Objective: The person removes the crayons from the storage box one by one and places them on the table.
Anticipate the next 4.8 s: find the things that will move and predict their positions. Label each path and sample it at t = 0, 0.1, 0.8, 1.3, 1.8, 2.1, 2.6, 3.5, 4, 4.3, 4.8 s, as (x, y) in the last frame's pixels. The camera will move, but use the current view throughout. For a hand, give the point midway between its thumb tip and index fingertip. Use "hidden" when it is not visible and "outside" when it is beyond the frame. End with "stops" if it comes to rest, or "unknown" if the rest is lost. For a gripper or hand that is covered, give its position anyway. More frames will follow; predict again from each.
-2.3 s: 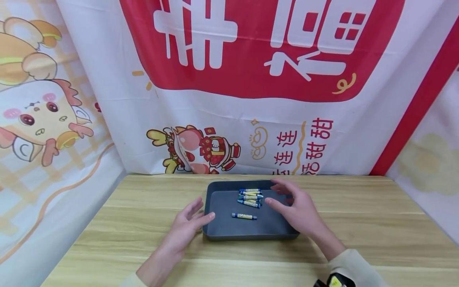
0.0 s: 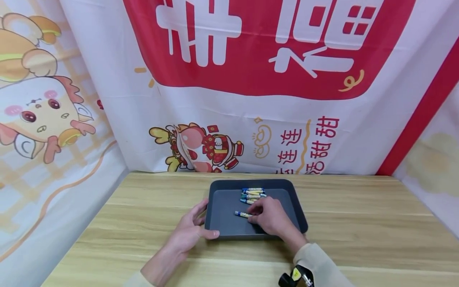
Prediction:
blue crayon with yellow wrapper: (247, 215) (247, 216) (247, 215) (256, 202) (274, 186) (289, 185) (301, 186) (312, 194) stops
right hand: (244, 216) (244, 216) (244, 214) (253, 202) (273, 187) (284, 184) (299, 185) (310, 195) stops

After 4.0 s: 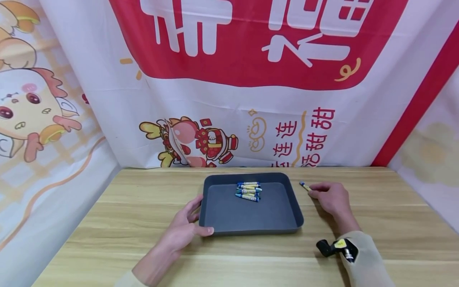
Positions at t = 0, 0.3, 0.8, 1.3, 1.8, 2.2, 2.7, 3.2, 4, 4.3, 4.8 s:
right hand: (306, 190) (306, 189) (305, 188) (303, 178) (293, 172) (279, 175) (267, 178) (253, 182) (249, 187) stops

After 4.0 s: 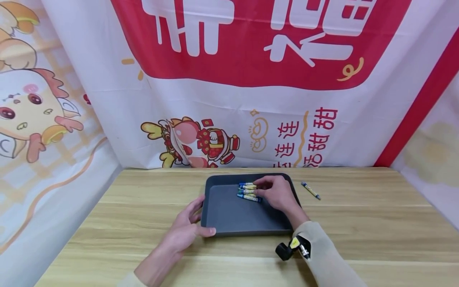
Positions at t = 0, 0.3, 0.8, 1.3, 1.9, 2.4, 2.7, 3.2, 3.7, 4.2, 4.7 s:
teal crayon with yellow wrapper: (250, 191) (250, 191) (250, 192) (250, 191) (254, 185) (255, 182) (265, 173) (286, 168) (299, 169) (306, 171) (310, 176)
right hand: (251, 188) (249, 189) (249, 190) (250, 191) (252, 185) (254, 182) (264, 174) (285, 167) (296, 169) (304, 171) (308, 175)

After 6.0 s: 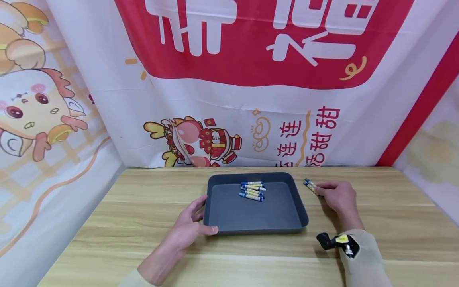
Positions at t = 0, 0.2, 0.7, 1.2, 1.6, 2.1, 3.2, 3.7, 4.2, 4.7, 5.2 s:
right hand: (313, 187) (313, 187) (313, 186) (308, 173) (299, 168) (288, 168) (257, 183) (251, 193) (250, 197) (250, 199) (251, 194)

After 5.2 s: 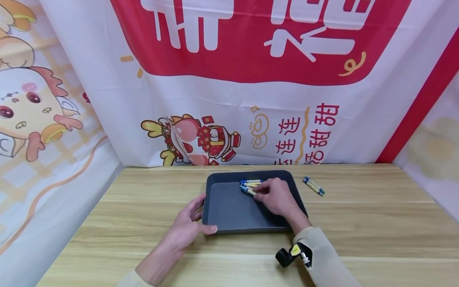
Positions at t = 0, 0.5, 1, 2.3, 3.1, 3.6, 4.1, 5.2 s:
light blue crayon with yellow wrapper: (253, 193) (256, 187) (264, 179) (291, 169) (309, 172) (315, 177) (317, 180) (316, 183)
right hand: (250, 193) (255, 187) (264, 180) (290, 170) (306, 170) (313, 177) (315, 180) (316, 181)

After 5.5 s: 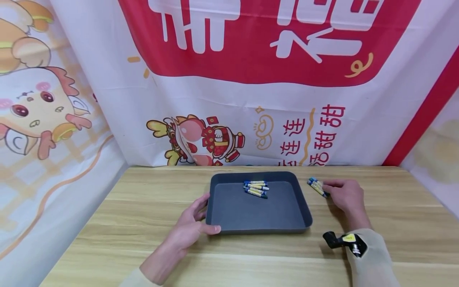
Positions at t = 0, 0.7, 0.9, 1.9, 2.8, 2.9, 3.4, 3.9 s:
right hand: (320, 183) (305, 166) (300, 164) (271, 170) (257, 181) (256, 183) (254, 189) (253, 195)

